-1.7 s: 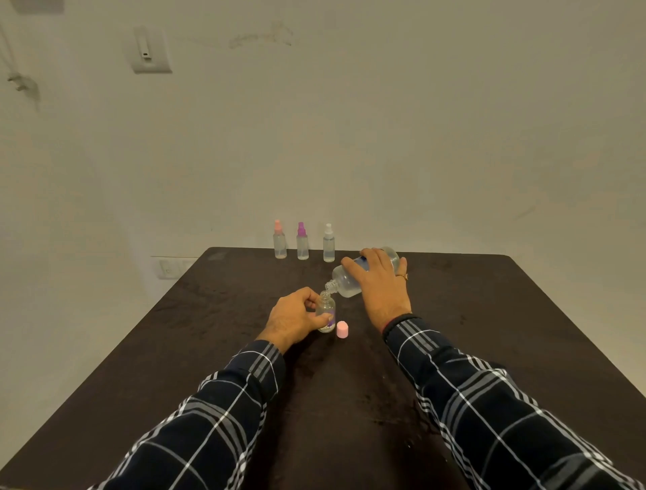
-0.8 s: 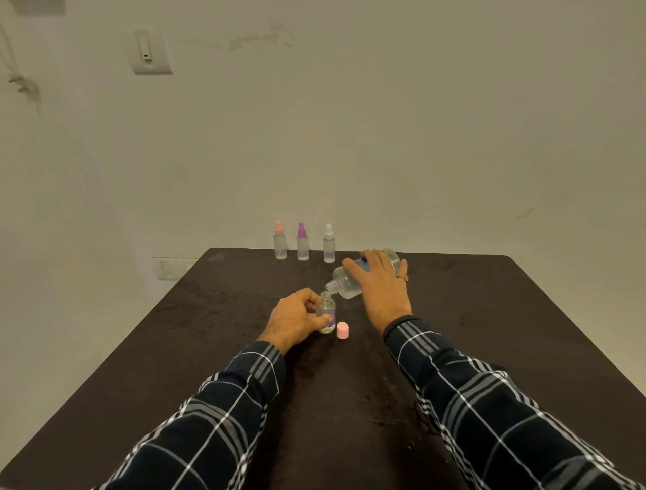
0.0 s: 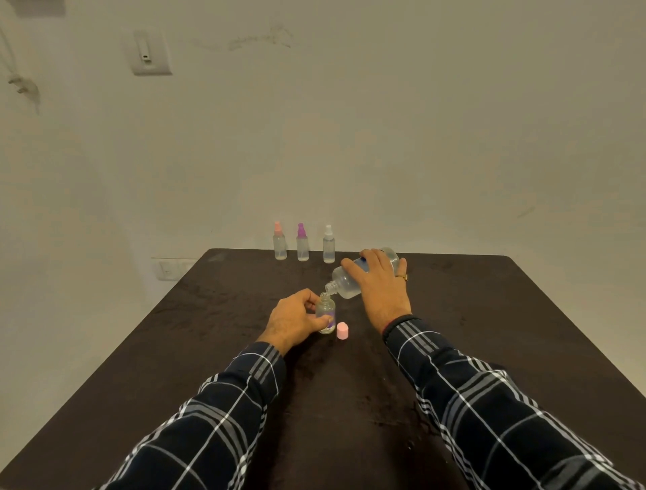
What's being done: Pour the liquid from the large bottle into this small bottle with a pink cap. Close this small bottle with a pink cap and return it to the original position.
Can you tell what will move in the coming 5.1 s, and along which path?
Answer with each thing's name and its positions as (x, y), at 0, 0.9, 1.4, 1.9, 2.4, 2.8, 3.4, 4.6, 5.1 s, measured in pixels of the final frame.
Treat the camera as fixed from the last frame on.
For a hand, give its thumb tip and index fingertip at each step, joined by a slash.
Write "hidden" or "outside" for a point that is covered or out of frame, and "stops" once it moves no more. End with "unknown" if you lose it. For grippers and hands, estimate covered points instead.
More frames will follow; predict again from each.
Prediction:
large clear plastic bottle: (361, 274) (361, 274) (362, 274) (364, 284) (364, 290) (369, 288) stops
pink screw cap: (342, 330) (342, 330) (342, 330) (342, 330) (342, 330) (342, 330) (345, 312) (325, 292) (325, 294)
right hand: (361, 296)/(346, 262) (362, 295)/(346, 261) (361, 296)/(346, 261) (371, 302)/(358, 267) (352, 297)/(372, 270) (351, 304)/(376, 290) (342, 313)/(342, 305) (324, 287)/(328, 293) (325, 296)/(327, 281)

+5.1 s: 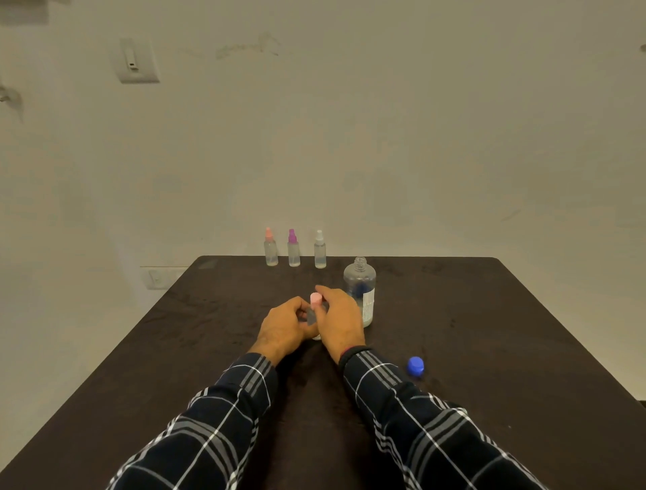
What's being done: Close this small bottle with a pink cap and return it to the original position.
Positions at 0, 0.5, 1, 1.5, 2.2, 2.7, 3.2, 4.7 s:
small clear bottle with purple label: (314, 319) (314, 319) (314, 319) (319, 317) (338, 268) (350, 256) stops
pink screw cap: (316, 299) (316, 299) (316, 299) (317, 296) (339, 252) (350, 243) (347, 241) (347, 239)
left hand: (323, 326)/(312, 316) (321, 326)/(312, 316) (323, 324)/(312, 317) (325, 323)/(314, 310) (343, 271)/(335, 261) (355, 260)/(346, 254) (349, 255)/(340, 249) (347, 274)/(354, 270)
right hand: (316, 302)/(318, 286) (315, 298)/(316, 292) (315, 298)/(321, 289) (345, 311)/(384, 293) (343, 305)/(374, 294) stops

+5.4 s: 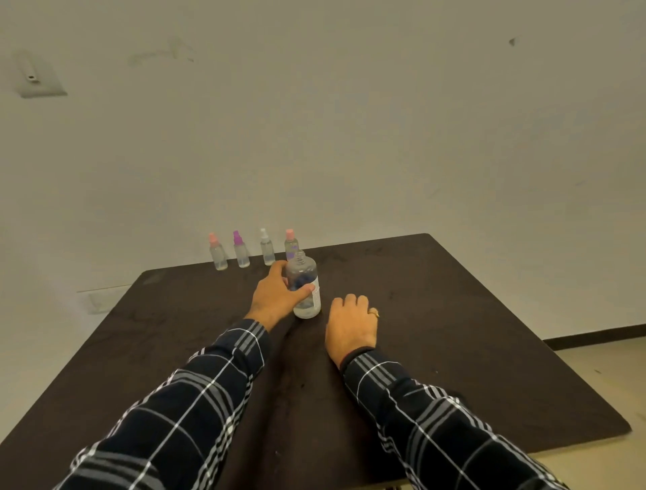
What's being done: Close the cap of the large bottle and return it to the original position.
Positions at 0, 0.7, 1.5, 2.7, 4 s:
large clear plastic bottle: (304, 287) (305, 288) (306, 290) (336, 258) (343, 232)
blue screw cap: (337, 293) (312, 248) (301, 251) (334, 228) (343, 205)
left hand: (313, 287)/(290, 265) (314, 287)/(294, 271) (314, 287)/(293, 271) (313, 299)/(307, 283) (312, 294)/(305, 296)
right hand: (331, 328)/(340, 305) (315, 253)/(307, 240) (295, 257)/(304, 248) (325, 258)/(341, 247) (337, 232)/(351, 225)

